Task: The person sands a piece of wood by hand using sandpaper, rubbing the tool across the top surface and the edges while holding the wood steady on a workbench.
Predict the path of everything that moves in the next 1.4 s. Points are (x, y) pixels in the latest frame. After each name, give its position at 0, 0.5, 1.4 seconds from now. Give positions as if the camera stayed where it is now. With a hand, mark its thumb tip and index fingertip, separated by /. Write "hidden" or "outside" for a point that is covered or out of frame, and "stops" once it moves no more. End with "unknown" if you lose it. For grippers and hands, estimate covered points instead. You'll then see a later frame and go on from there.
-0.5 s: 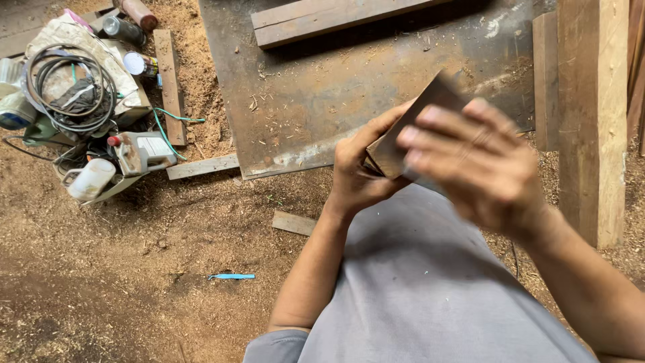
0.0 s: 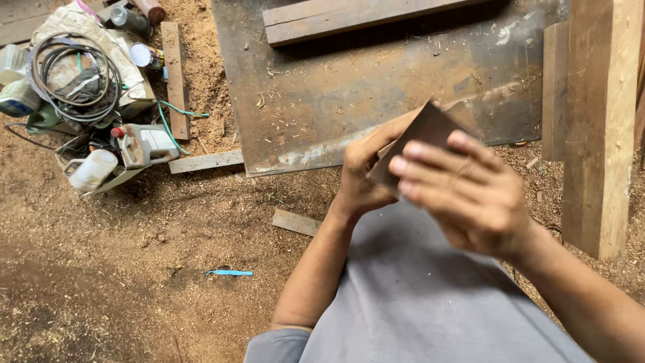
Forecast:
dark brown sandpaper sheet: (418, 143) (472, 91) (470, 95)
short wooden block: (403, 143) (416, 148) (413, 151)
right hand: (418, 189)/(404, 190) (461, 131)/(448, 125) (450, 129)/(443, 127)

